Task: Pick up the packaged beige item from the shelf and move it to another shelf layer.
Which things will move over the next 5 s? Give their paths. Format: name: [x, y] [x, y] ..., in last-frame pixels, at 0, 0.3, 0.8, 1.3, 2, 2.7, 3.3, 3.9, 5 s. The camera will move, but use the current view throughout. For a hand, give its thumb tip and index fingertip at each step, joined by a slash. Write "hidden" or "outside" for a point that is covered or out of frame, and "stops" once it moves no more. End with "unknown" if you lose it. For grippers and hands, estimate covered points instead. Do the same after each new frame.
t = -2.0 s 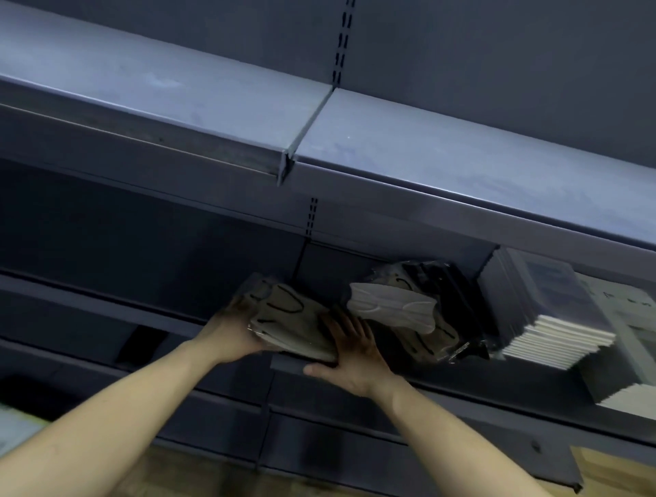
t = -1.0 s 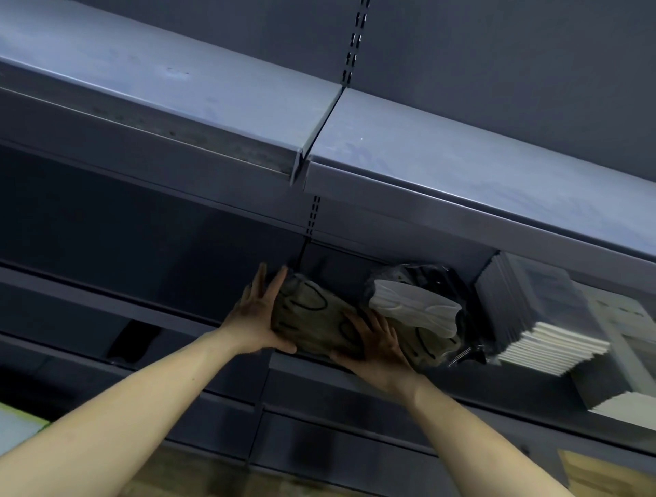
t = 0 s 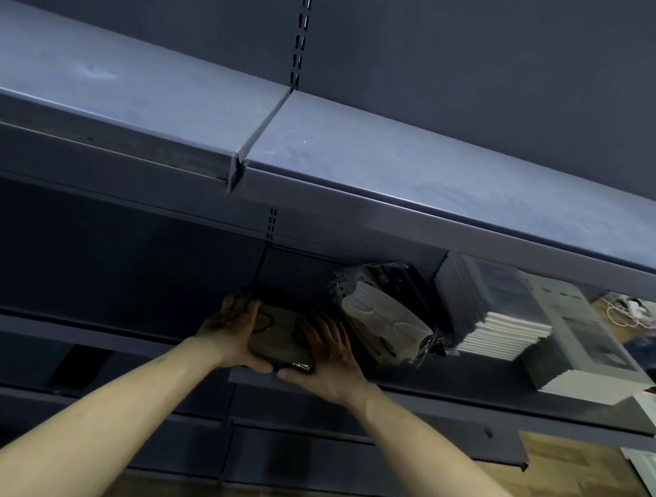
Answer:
stack of packaged beige masks: [279, 337] [283, 338] [281, 341] [289, 362] [291, 367] outside outside outside outside
left hand: [272, 369]/[263, 300] [275, 372]/[274, 298] [267, 375]/[277, 300] [265, 385]/[282, 318] [213, 370]/[260, 335] outside unknown
right hand: [279, 371]/[300, 315] [285, 369]/[306, 313] [276, 369]/[302, 312] [275, 376]/[306, 335] [314, 403]/[295, 362] outside unknown

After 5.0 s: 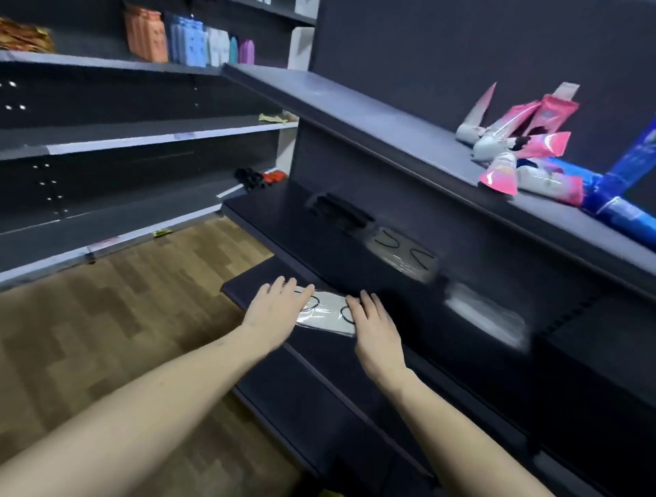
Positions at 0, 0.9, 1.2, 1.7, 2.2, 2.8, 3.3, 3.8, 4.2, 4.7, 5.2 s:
stack of packaged beige masks: [327, 313] [410, 263] [413, 269] [412, 267] [411, 268] [409, 258] [409, 258] hidden hidden hidden hidden
left hand: [283, 312]/[309, 278] [378, 233]/[396, 218] [390, 253]/[399, 232] [390, 256]/[398, 233] [379, 257]/[397, 234] [417, 317]/[428, 309] outside outside outside unknown
right hand: [369, 330]/[353, 297] [430, 268]/[430, 245] [423, 268]/[433, 253] [407, 262]/[420, 251] [408, 265]/[422, 250] [442, 351]/[463, 343] outside outside unknown

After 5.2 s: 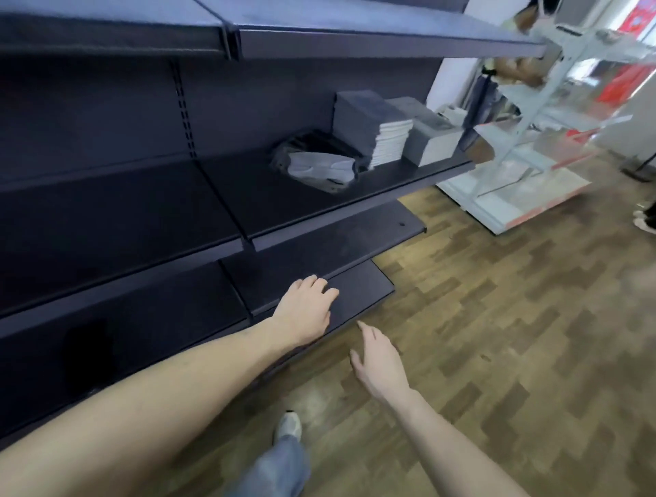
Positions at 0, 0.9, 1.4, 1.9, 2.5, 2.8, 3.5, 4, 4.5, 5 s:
stack of packaged beige masks: [322, 183] [322, 183] [322, 183] [322, 183] [299, 171] [298, 176] [300, 173] [296, 180] [297, 186] [298, 189]
packaged white mask: [321, 166] [320, 162] [296, 190] [294, 186] [259, 189] [249, 192] [215, 189] stops
left hand: [328, 308]/[333, 288] [327, 200]/[309, 181] [287, 205]/[287, 191] [298, 204]/[267, 190] [259, 209]/[230, 192] [241, 207]/[220, 194] [286, 196]/[270, 181] [301, 213]/[283, 200] [304, 212]/[280, 182] [309, 217]/[283, 185]
right hand: [354, 348]/[361, 319] [328, 183]/[331, 159] [312, 194]/[301, 188] [306, 194]/[300, 179] [309, 191]/[306, 175] [306, 200]/[302, 172] [322, 173]/[319, 180] [307, 201]/[302, 188] [308, 205]/[299, 184] [310, 212]/[297, 185]

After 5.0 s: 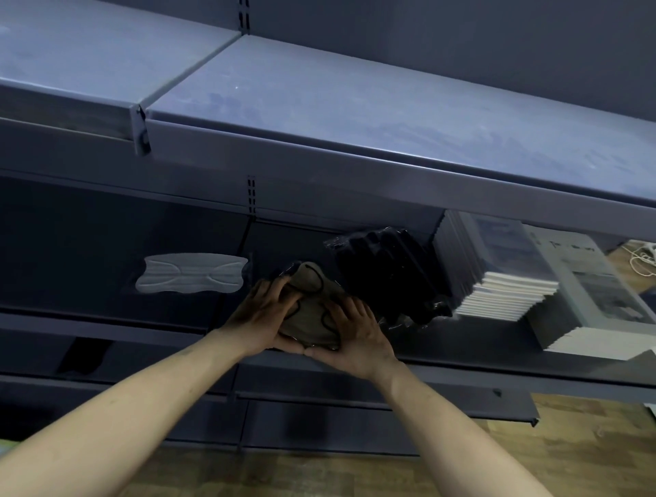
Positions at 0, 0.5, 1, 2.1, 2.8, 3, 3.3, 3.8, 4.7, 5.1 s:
stack of packaged beige masks: [309, 308] [308, 320] [318, 324] [322, 322] [322, 316] [318, 314] [313, 310] [316, 316] [304, 358] [259, 370]
packaged black masks: [391, 276] [391, 276] [391, 276] [402, 262] [390, 262] [398, 269] stops
left hand: [307, 348]/[306, 289] [308, 347]/[306, 293] [307, 344]/[314, 288] [309, 342]/[315, 291] [312, 336]/[315, 298] [312, 336]/[317, 299] [311, 339]/[301, 288] [312, 349]/[305, 300] [248, 354]/[288, 319] [175, 408]/[219, 356]
right hand: [305, 347]/[324, 295] [307, 348]/[321, 296] [375, 297]/[391, 267] [387, 293]/[389, 275] [377, 294]/[377, 288] [351, 310]/[350, 302] [331, 328]/[324, 318] [323, 347]/[344, 290] [341, 386]/[322, 338] [302, 420]/[275, 354]

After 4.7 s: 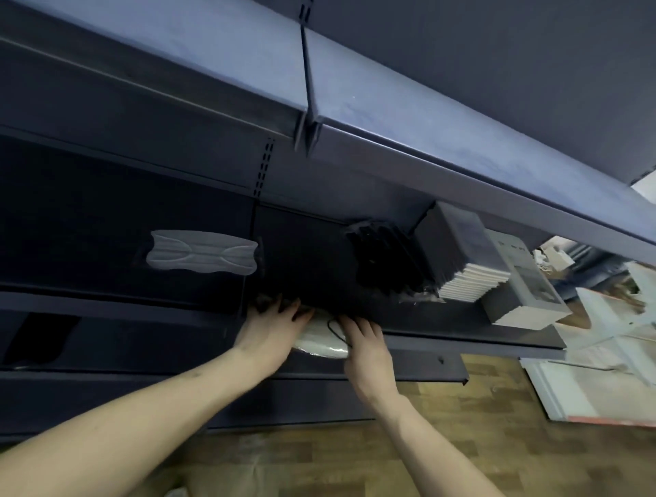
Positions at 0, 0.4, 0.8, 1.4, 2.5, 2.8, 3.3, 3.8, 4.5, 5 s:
stack of packaged beige masks: [318, 335] [287, 346] [41, 451] outside hidden hidden hidden outside outside outside
left hand: [278, 332]/[313, 300] [226, 382]/[261, 334] outside unknown
right hand: [360, 357]/[341, 317] [340, 385]/[316, 330] [129, 444]/[78, 407] outside unknown

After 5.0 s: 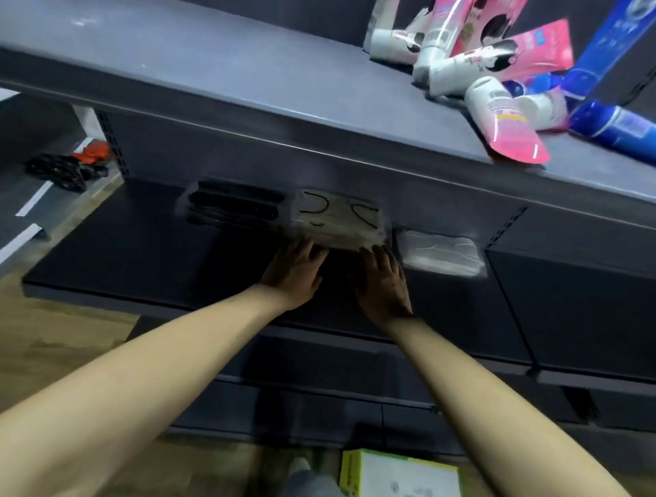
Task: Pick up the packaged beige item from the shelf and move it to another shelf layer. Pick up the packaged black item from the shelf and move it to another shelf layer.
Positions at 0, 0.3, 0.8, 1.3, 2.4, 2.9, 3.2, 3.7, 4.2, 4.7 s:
left hand: [321, 274]/[325, 243] [389, 331]/[395, 302] [607, 480]/[588, 438] outside outside outside outside outside outside outside
right hand: [351, 272]/[365, 244] [415, 334]/[430, 310] outside outside outside outside outside outside outside outside

